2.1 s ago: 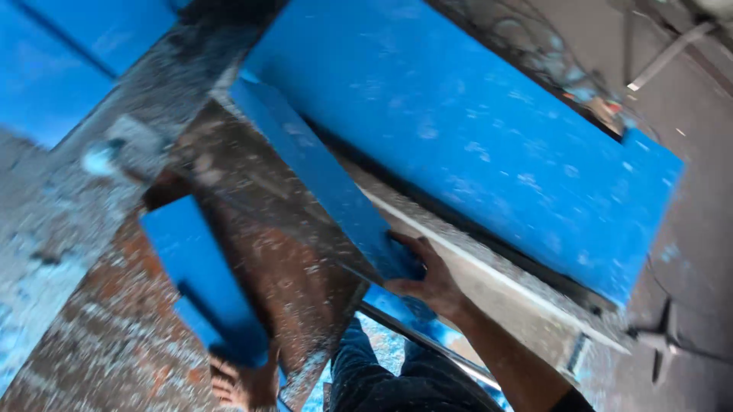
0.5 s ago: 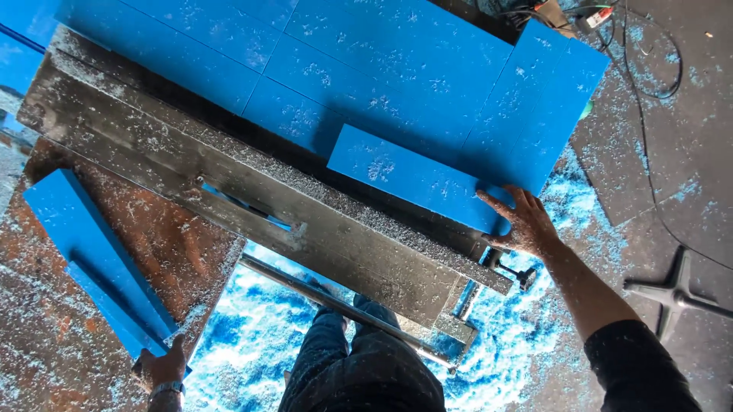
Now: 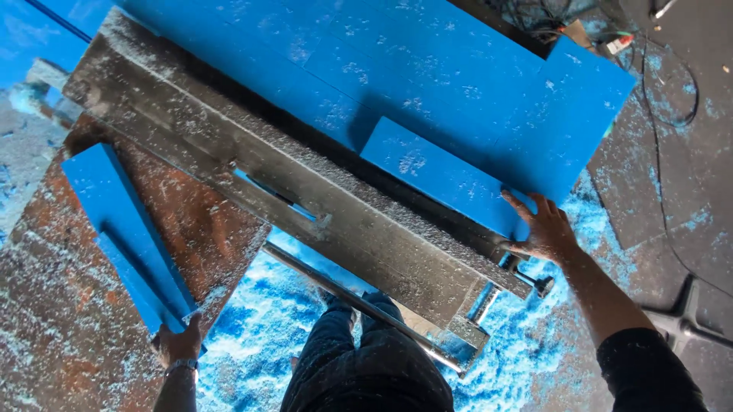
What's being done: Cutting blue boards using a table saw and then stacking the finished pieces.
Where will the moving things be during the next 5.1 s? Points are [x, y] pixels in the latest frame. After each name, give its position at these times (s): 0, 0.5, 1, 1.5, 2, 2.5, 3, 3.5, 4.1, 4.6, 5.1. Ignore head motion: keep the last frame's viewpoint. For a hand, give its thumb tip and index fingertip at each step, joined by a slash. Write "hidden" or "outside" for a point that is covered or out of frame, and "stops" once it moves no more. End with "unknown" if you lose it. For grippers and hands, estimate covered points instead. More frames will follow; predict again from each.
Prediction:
wide blue board: [447, 179] [355, 168] stops
wide blue board: [128, 235] [128, 235] [128, 235] [128, 235] [128, 235] [128, 235] [261, 305] [298, 291] [311, 292] [300, 316] [345, 242]
narrow blue push stick: [143, 286] [143, 286] [143, 286] [185, 362] [231, 333] [233, 381] [234, 399] [275, 351] [269, 373] [233, 411] [233, 411]
rusty brown sliding saw table: [103, 298] outside outside outside outside outside outside stops
left hand: [200, 311]/[160, 325] [160, 369]/[148, 377] [186, 388]/[163, 389] [187, 410]/[169, 409] [208, 411]/outside outside [260, 376]/[236, 372] [304, 339]/[281, 330] [291, 365]/[271, 373] [288, 331]/[269, 335] [322, 270]/[300, 263]
right hand: [499, 247]/[506, 195] [519, 291]/[525, 269] [331, 375]/[337, 363] outside [301, 349]/[318, 330] outside/[314, 406] [293, 379]/[307, 360] [340, 335]/[348, 314] [288, 216]/[280, 194] [431, 351]/[439, 350] [414, 301]/[416, 308]

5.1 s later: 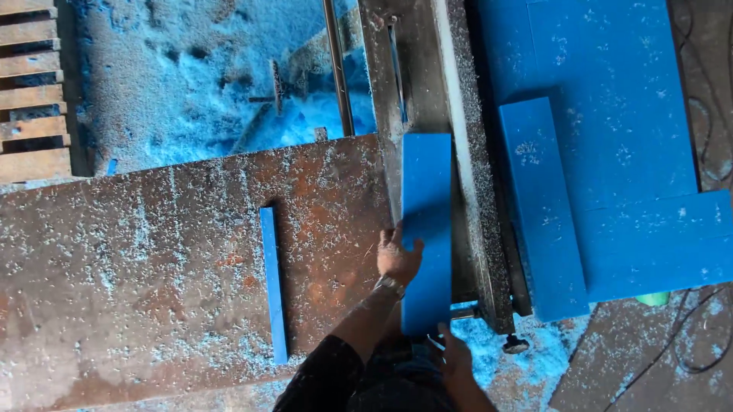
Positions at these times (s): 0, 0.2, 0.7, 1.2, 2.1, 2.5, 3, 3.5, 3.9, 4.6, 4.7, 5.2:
wide blue board: [426, 232] [440, 220] [444, 211] [463, 219] [477, 172] [477, 188] [481, 191] [481, 191] [481, 191] [489, 173] [487, 175] [477, 191]
narrow blue push stick: [274, 285] [274, 285] [274, 285] [298, 285] [527, 321] [511, 331] [422, 283] [395, 288] [444, 246] [453, 231] [453, 232] [446, 237]
left hand: [419, 242]/[403, 219] [436, 232]/[413, 217] [445, 227]/[421, 203] [307, 275]/[288, 253] [487, 241]/[489, 205] [474, 263]/[475, 228] [419, 265]/[415, 271] [388, 262]/[381, 267] [444, 231]/[436, 241] [464, 229]/[439, 213] [462, 231]/[440, 216] [448, 230]/[437, 224]
right hand: [444, 327]/[436, 333] [462, 312]/[458, 316] [462, 316]/[458, 311] [380, 339]/[394, 350] [530, 392]/[537, 399] [521, 398]/[524, 404] [463, 273]/[469, 263] [470, 272]/[488, 250] [494, 275]/[497, 275] [503, 294]/[504, 311] [508, 274]/[515, 285] [486, 310]/[506, 311]

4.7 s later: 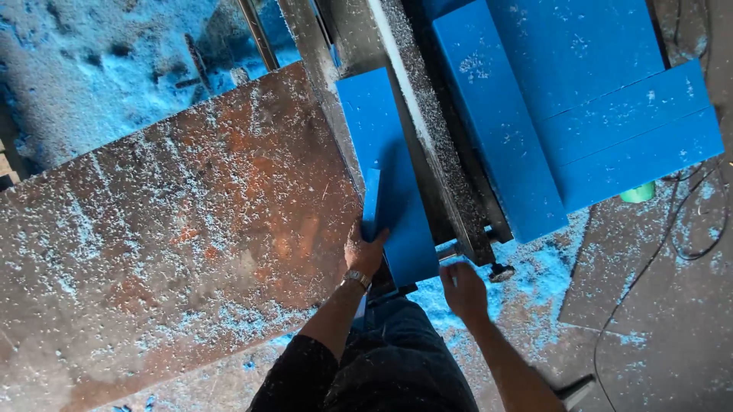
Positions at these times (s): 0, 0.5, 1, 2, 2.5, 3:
wide blue board: [388, 176] [381, 195] [381, 212] [380, 194] [383, 158] [387, 157]
narrow blue push stick: [368, 240] [359, 248] [363, 251] [402, 262] [476, 337] [468, 328]
left hand: [388, 232]/[366, 219] [372, 234]/[363, 228] [378, 236]/[359, 222] [401, 242]/[403, 249] [410, 228]/[401, 163] [412, 229]/[403, 164]
right hand: [440, 268]/[450, 277] [427, 307]/[449, 301] [418, 299]/[418, 300] [412, 334]/[413, 339] [518, 396]/[502, 395] [492, 393]/[498, 379]

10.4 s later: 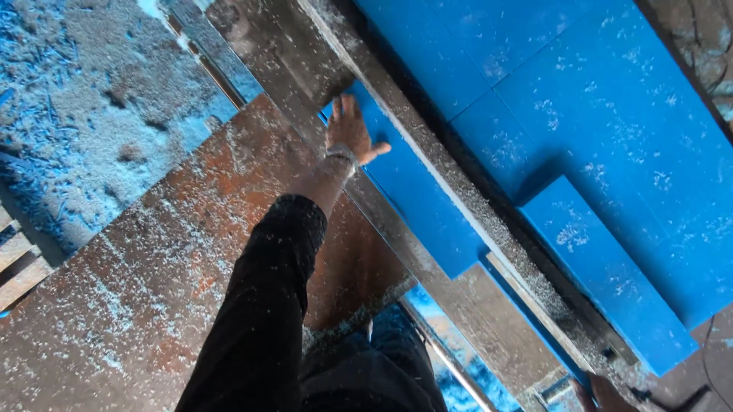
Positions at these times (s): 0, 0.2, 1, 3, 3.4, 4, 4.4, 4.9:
wide blue board: [403, 183] [410, 175] [400, 156] [254, 130] [254, 130] [304, 87] [258, 106] hidden
narrow blue push stick: hidden hidden [522, 309] hidden [215, 240] [210, 252] [209, 236] [195, 210]
thin blue offcut strip: hidden hidden [377, 173] [56, 193] hidden hidden hidden hidden
rusty brown sliding saw table: [183, 286] [183, 286] [183, 286] [183, 286] [183, 286] [127, 270] [111, 261] [71, 243]
left hand: [390, 148]/[353, 100] [390, 135]/[356, 87] [382, 118]/[352, 71] [43, 214]/[42, 210] [148, 253]/[162, 235] [227, 243]/[186, 231] [233, 235]/[186, 206] [219, 207]/[172, 181]

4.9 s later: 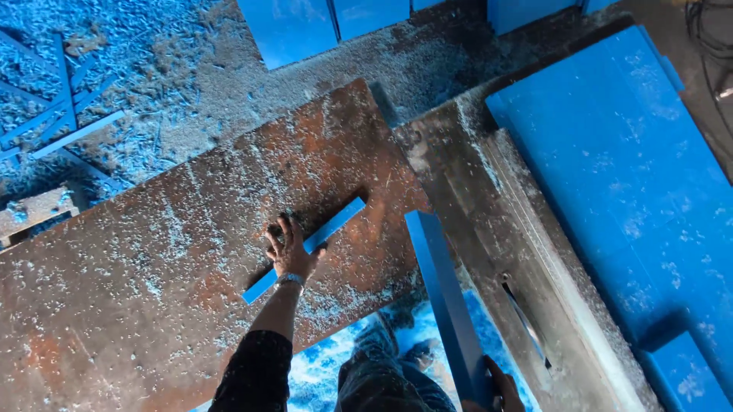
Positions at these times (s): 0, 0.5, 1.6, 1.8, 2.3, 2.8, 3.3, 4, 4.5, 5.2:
narrow blue push stick: [305, 250] [249, 236] outside outside outside outside outside outside outside outside
rusty brown sliding saw table: [218, 263] [405, 216] [405, 216] [405, 216] [405, 216] [405, 216] [405, 216] [405, 216] hidden hidden
left hand: [325, 251]/[292, 221] [263, 246]/[244, 237] outside outside outside outside outside outside outside outside

